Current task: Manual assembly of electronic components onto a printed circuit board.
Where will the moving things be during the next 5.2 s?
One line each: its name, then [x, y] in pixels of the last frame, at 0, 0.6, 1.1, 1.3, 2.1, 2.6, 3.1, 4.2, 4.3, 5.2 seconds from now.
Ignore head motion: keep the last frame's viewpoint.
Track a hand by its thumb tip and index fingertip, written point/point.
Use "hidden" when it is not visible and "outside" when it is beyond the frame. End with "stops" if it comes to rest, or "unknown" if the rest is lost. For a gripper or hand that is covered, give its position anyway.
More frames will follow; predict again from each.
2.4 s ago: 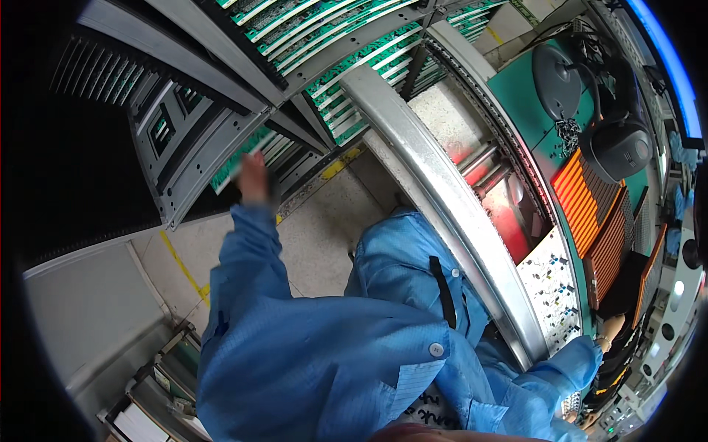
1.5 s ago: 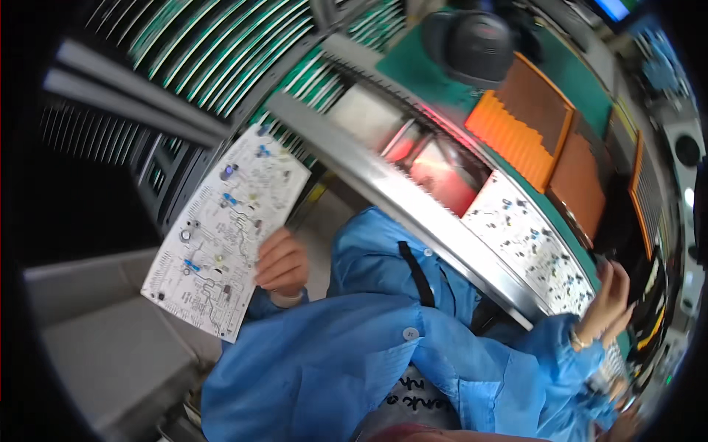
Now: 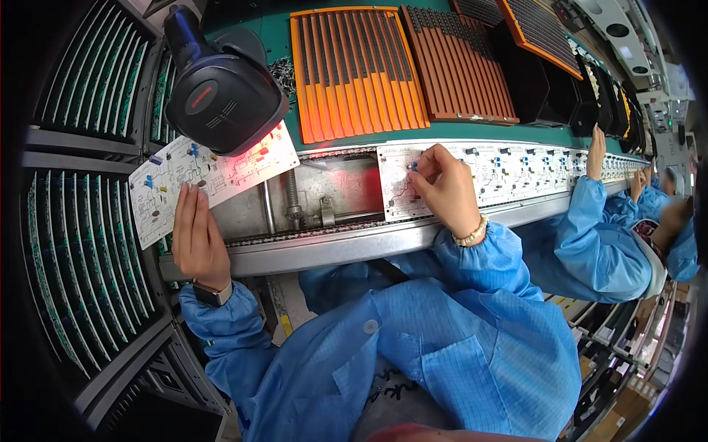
white printed circuit board panel: [212, 177] [212, 179] [247, 162] [256, 156] [295, 131] [318, 126] [329, 137] [302, 197] [303, 195] [332, 191]
left hand: [202, 206]/[200, 189] [203, 209]/[200, 192] [233, 198]/[232, 182] [250, 191]/[249, 173] [198, 197]/[190, 175] [218, 192]/[205, 167] [226, 198]/[215, 174] [231, 218]/[221, 220] [231, 215]/[222, 217] [368, 116]/[374, 92]
right hand: [413, 175]/[423, 169] [416, 180]/[425, 178] [364, 156]/[359, 127] [344, 139]/[331, 119] [397, 124]/[382, 105] [428, 125]/[412, 104] [421, 145]/[412, 126] [371, 205]/[381, 194] [371, 202]/[379, 186] [437, 43]/[433, 30]

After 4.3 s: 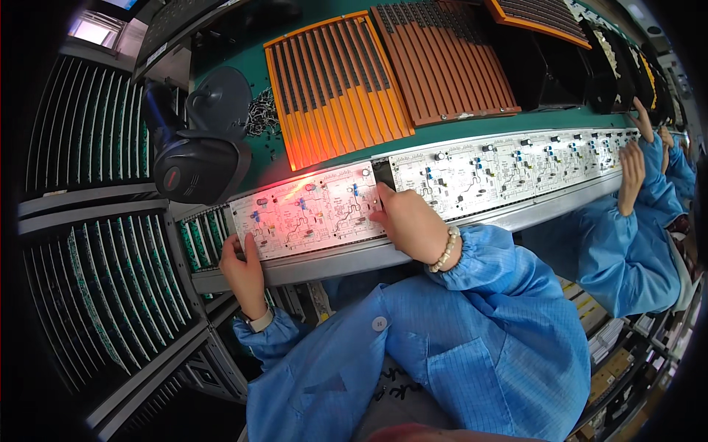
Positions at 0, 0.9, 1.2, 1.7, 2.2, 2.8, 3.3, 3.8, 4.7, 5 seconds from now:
white printed circuit board panel: [309, 212] [337, 204] stops
small black electronic component: hidden hidden hidden hidden [417, 118] [420, 187] [406, 199] hidden hidden hidden
left hand: [249, 235]/[242, 237] [350, 133]/[352, 108] [357, 121]/[364, 93] [371, 135]/[370, 131] [359, 229]/[356, 223] [360, 229]/[358, 220] [366, 242]/[366, 225] [373, 245]/[370, 219] [350, 115]/[356, 89] [352, 120]/[361, 95]
right hand: [371, 214]/[379, 197] [420, 36]/[414, 22] [429, 47]/[425, 38] [438, 56]/[433, 50] [425, 124]/[424, 112] [433, 192]/[426, 180] [413, 209]/[410, 196] [407, 197]/[405, 184] [423, 219]/[415, 191] [437, 106]/[428, 76]

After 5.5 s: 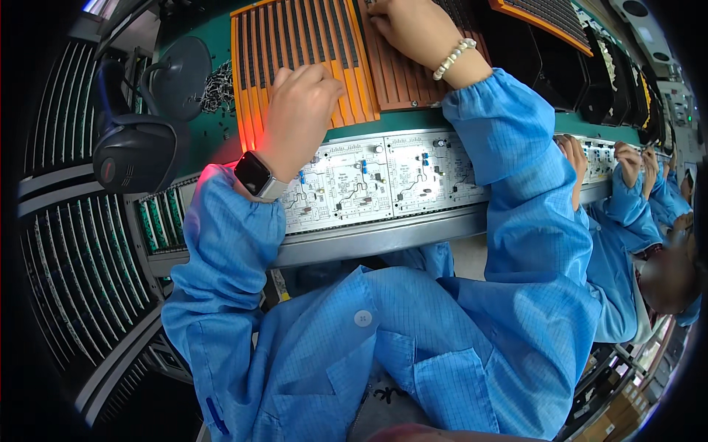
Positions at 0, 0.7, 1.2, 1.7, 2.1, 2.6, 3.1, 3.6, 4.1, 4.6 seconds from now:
small black electronic component: hidden hidden [345, 104] [340, 187] hidden hidden hidden hidden hidden hidden
left hand: [338, 94]/[336, 88] [282, 224]/[278, 214] [289, 222]/[286, 214] [292, 229]/[288, 212] [308, 244]/[297, 216] [307, 242]/[299, 217] [270, 203]/[269, 193] [230, 135]/[226, 132] [249, 169]/[245, 154] [269, 199]/[266, 186]
right hand: [383, 12]/[377, 11] [378, 29]/[375, 18] [356, 111]/[344, 94] [353, 193]/[340, 179] [336, 194]/[332, 181] [335, 190]/[336, 178] [368, 205]/[353, 174] [535, 84]/[534, 76] [560, 85]/[558, 75] [571, 95]/[573, 86]

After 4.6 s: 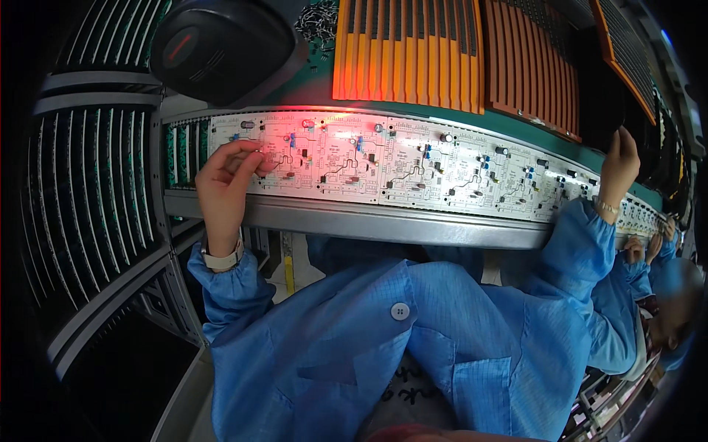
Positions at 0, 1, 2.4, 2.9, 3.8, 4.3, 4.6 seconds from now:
left hand: [254, 156]/[255, 143] [273, 157]/[274, 145] [272, 165]/[269, 143] [318, 85]/[329, 52] [315, 98]/[311, 83] [205, 178]/[199, 170] [209, 174]/[205, 165]
right hand: [615, 132]/[620, 123] [552, 151]/[558, 142] [357, 154]/[342, 146] [379, 175]/[376, 163] outside [513, 10]/[512, 1] [514, 5]/outside

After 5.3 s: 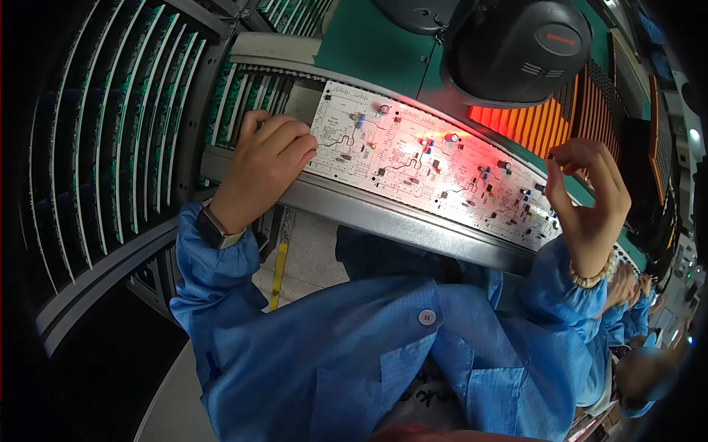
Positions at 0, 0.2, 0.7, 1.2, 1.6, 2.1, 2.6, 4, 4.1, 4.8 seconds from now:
small black electronic component: [550, 157] [500, 162] [422, 168] hidden hidden hidden hidden hidden hidden hidden
left hand: [310, 155]/[310, 143] [309, 156]/[310, 145] [315, 170]/[315, 153] [317, 183]/[319, 150] [319, 185]/[324, 150] [321, 186]/[324, 153] [325, 166]/[330, 140] [452, 187]/[467, 174] [424, 132]/[439, 117] [420, 60]/[426, 46]
right hand: [554, 165]/[563, 157] [513, 179]/[520, 163] [435, 181]/[435, 161] [380, 149]/[385, 135] [384, 153]/[387, 139] [386, 153]/[391, 140] [398, 197]/[411, 159] [622, 171]/[624, 158] [622, 174]/[624, 160] [623, 203]/[630, 190]

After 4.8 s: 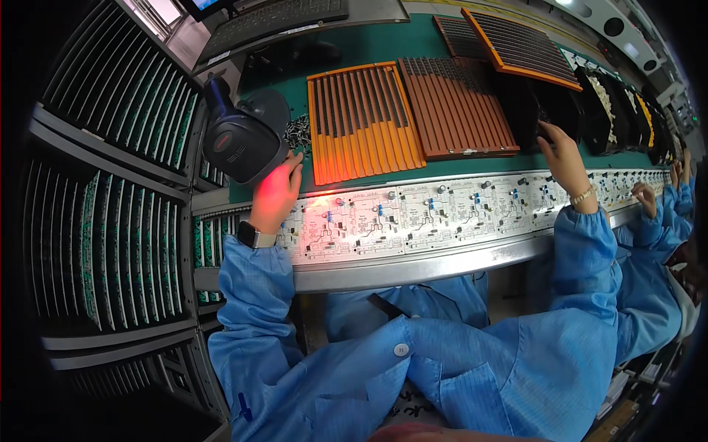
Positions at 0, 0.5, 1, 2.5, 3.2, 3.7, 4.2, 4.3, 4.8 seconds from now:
left hand: [298, 167]/[299, 155] [291, 174]/[301, 164] [283, 176]/[298, 159] [285, 171]/[294, 160] [283, 167]/[275, 149] [283, 165]/[280, 147] [280, 168]/[283, 154] [280, 166]/[282, 153] [277, 166]/[274, 149]
right hand: [539, 139]/[538, 122] [548, 124]/[546, 111] [531, 121]/[524, 109] [539, 103]/[532, 92] [550, 112]/[559, 121] [401, 139]/[418, 137] [307, 147]/[307, 147] [306, 142]/[307, 143] [304, 138]/[311, 131]

